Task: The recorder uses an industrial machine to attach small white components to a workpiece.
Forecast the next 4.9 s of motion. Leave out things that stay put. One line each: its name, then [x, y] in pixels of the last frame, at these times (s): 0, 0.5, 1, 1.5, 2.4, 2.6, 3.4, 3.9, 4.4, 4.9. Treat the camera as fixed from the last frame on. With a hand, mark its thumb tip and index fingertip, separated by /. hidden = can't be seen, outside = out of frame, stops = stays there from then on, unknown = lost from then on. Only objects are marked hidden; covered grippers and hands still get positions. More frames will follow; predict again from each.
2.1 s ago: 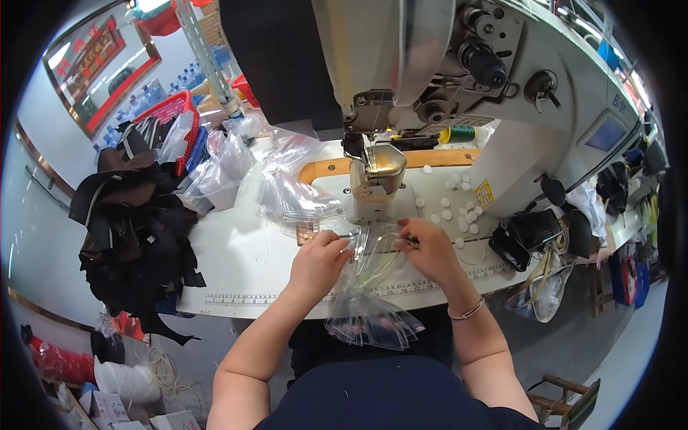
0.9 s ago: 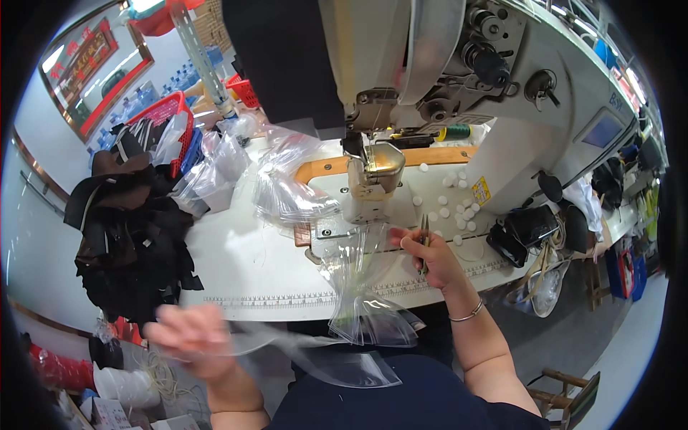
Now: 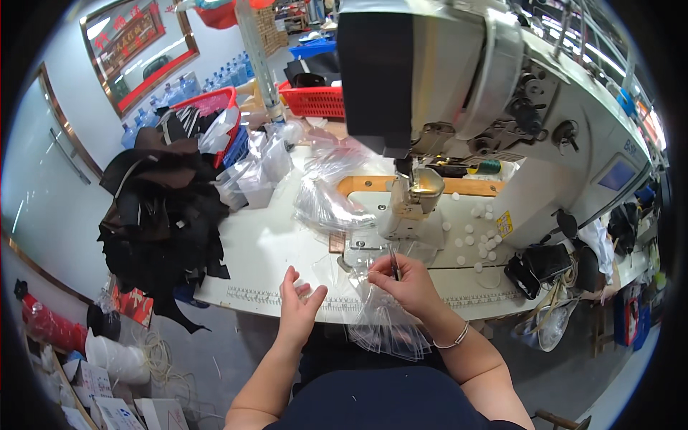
metal thread snips: [394, 267] [407, 274] [400, 279] [438, 261] [406, 276] [406, 272] [408, 284] [406, 276] stops
clear plastic piece: [342, 279] [352, 286] [348, 294] [369, 267] [378, 278] stops
left hand: [324, 289]/[295, 269] [337, 301]/[304, 258] [332, 302]/[289, 265] [337, 282]/[343, 252] [373, 295]/[374, 288] [368, 290]/[371, 285] [373, 296]/[374, 291] [366, 294]/[367, 289] stops
right hand: [374, 275]/[376, 275] [386, 283]/[381, 280] [380, 292]/[377, 288] [412, 273]/[409, 268] [385, 292]/[384, 291] [384, 288]/[382, 286] [388, 301]/[388, 296] [388, 298]/[383, 286] stops

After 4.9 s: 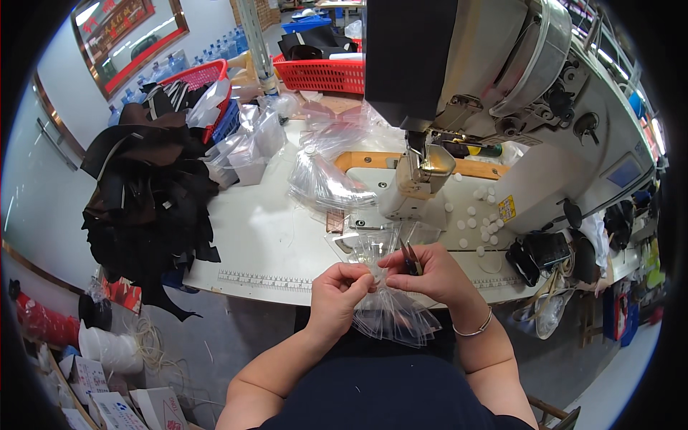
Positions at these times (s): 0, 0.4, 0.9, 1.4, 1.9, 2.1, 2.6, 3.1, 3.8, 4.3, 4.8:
metal thread snips: [410, 259] [409, 259] [408, 259] [405, 263] [407, 268] [407, 269] [437, 249] [453, 218] [460, 194] [464, 180] [461, 178]
clear plastic piece: [377, 263] [376, 263] [376, 263] [376, 264] [379, 264] [380, 264] [389, 252] [417, 204] [416, 185] stops
small white disc: [378, 275] [377, 275] [375, 275] [373, 277] [378, 277] [378, 277] [379, 269] [405, 226] hidden hidden hidden
left hand: [369, 277]/[364, 275] [368, 277]/[362, 275] [366, 276]/[360, 272] [367, 275]/[359, 267] [372, 279]/[364, 269] [373, 278]/[366, 267] [371, 266]/[370, 264] [399, 228]/[395, 226] [398, 146]/[399, 144] [406, 164]/[402, 162] [397, 158]/[405, 170]
right hand: [391, 283]/[385, 267] [389, 284]/[384, 267] [388, 283]/[382, 266] [388, 286]/[382, 271] [388, 287]/[391, 283] [387, 286]/[392, 282] [411, 255]/[423, 232] [453, 199]/[448, 189] [453, 161]/[450, 150] [463, 173]/[463, 165] [464, 175]/[462, 167]

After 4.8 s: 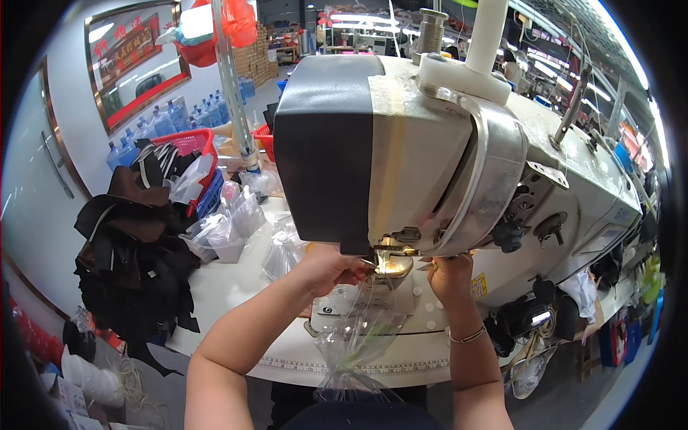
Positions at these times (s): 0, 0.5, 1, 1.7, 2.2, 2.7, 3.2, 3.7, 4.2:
metal thread snips: [427, 266] [426, 276] [424, 288] [417, 300] [412, 310] [420, 289] [426, 281] [383, 306] [408, 296]
clear plastic piece: [378, 279] [382, 280] [381, 282] [378, 279] [378, 279] [379, 280] [377, 278] [364, 291] [370, 291]
left hand: [362, 251]/[370, 262] [365, 261]/[368, 262] [366, 261]/[365, 264] [359, 260]/[351, 255] [377, 260]/[382, 256] [370, 265]/[373, 269] [366, 249]/[367, 249] [369, 251]/[372, 266] [368, 259]/[363, 265]
right hand: [431, 262]/[428, 255] [409, 237]/[411, 222] [421, 279]/[419, 271] [434, 226]/[432, 214] [418, 291]/[407, 277] [424, 271]/[410, 265] [426, 268]/[412, 255] [361, 302]/[355, 300] [388, 297]/[385, 305]

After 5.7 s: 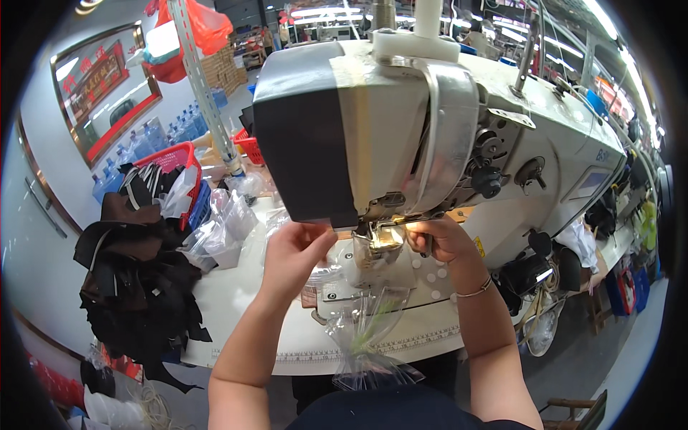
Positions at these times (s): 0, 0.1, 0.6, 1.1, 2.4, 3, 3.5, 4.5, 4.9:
metal thread snips: [427, 244] [426, 244] [415, 274] [404, 283] [411, 283] [441, 245] [433, 227] [445, 252] [441, 292]
clear plastic piece: [371, 245] [372, 248] [366, 265] [366, 269] [370, 268] [378, 265] [372, 265] [373, 263] [271, 244]
left hand: [333, 236]/[330, 229] [351, 243]/[345, 227] [358, 233]/[360, 215] [367, 227]/[368, 205] [351, 242]/[351, 244] [360, 248]/[362, 251] [349, 246]/[351, 249] [361, 245]/[358, 242] [267, 253]/[258, 248]
right hand: [410, 224]/[413, 235] [413, 222]/[412, 233] [391, 279]/[397, 274] [383, 282]/[394, 273] [392, 280]/[392, 283] [428, 231]/[426, 229] [423, 215]/[420, 215] [436, 235]/[435, 227] [431, 302]/[428, 283]

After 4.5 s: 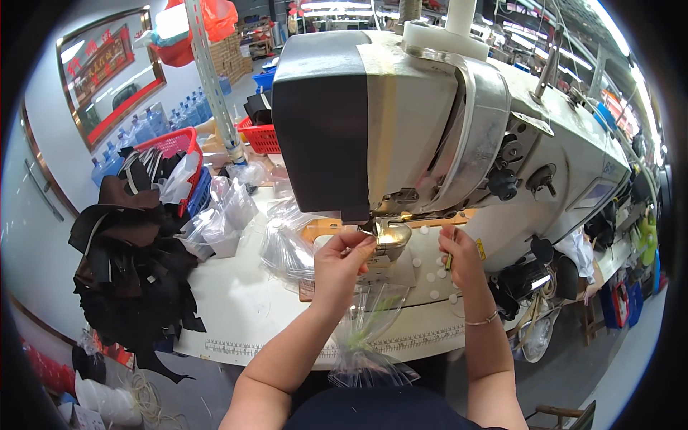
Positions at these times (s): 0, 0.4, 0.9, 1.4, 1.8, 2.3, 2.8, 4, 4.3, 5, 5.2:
metal thread snips: [450, 254] [444, 293] [412, 314] [373, 329] [321, 324] [367, 301] [477, 317] [447, 281] [445, 288] [439, 307] [412, 314]
clear plastic piece: [381, 260] [276, 234] [276, 263] [305, 316] [301, 339] [270, 303] [289, 200] hidden hidden hidden hidden
small white disc: hidden [273, 237] [276, 264] [303, 315] [300, 325] [260, 301] hidden hidden hidden hidden hidden
clear plastic piece: hidden hidden hidden hidden hidden hidden hidden [354, 318] [353, 320] [341, 325] [335, 327]
left hand: [369, 241]/[366, 238] [272, 243]/[262, 237] [272, 271]/[274, 258] [298, 315]/[304, 324] [304, 323]/[311, 335] [277, 288]/[272, 285] [287, 211]/[282, 194] [353, 319]/[343, 298] [345, 317]/[345, 310] [295, 312]/[296, 303] [296, 338]/[282, 311]
right hand: [443, 236]/[442, 228] [434, 303]/[431, 284] [395, 324]/[392, 291] [370, 348]/[369, 311] [328, 332]/[329, 313] [358, 305]/[363, 292] [467, 309]/[469, 304] [437, 283]/[440, 277] [432, 290]/[435, 285] [417, 314]/[416, 310] [390, 323]/[389, 318]

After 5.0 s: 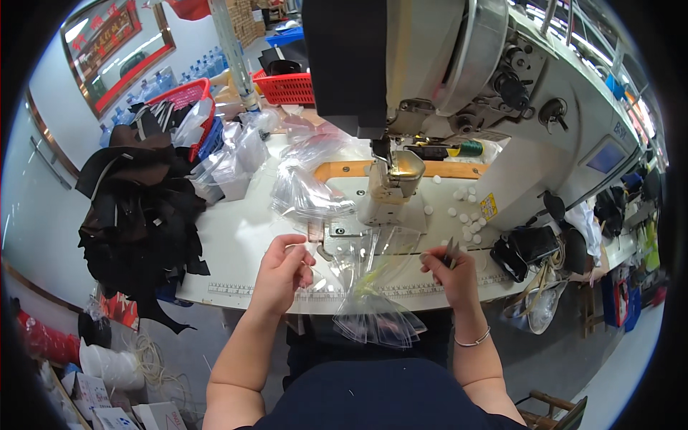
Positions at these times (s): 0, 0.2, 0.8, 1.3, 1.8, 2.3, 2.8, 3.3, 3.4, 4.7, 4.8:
metal thread snips: [449, 255] [422, 259] [379, 255] [371, 258] [372, 257] [375, 257] [372, 253] [397, 243] [392, 244] [445, 181] [444, 184]
clear plastic piece: [349, 264] [343, 266] [349, 264] [348, 268] [348, 267] [345, 261] [344, 256] [354, 247] [355, 245] [391, 195] [391, 191]
small white disc: hidden hidden hidden [351, 281] [348, 279] [346, 271] [344, 267] [352, 265] [355, 265] hidden hidden
left hand: [303, 248]/[304, 240] [302, 275]/[290, 250] [345, 293]/[344, 275] [345, 285]/[343, 275] [344, 279]/[338, 272] [337, 275]/[337, 265] [337, 271]/[337, 262] [347, 268]/[345, 263] [350, 268]/[348, 263] [380, 174]/[380, 166] [381, 170]/[380, 158]
right hand: [427, 259]/[426, 256] [399, 266]/[399, 261] [360, 273]/[363, 270] [358, 285]/[359, 284] [362, 281]/[353, 278] [356, 278]/[358, 274] [355, 277]/[355, 271] [373, 250]/[376, 228] [371, 250]/[373, 229] [449, 176]/[443, 161] [448, 178]/[443, 164]

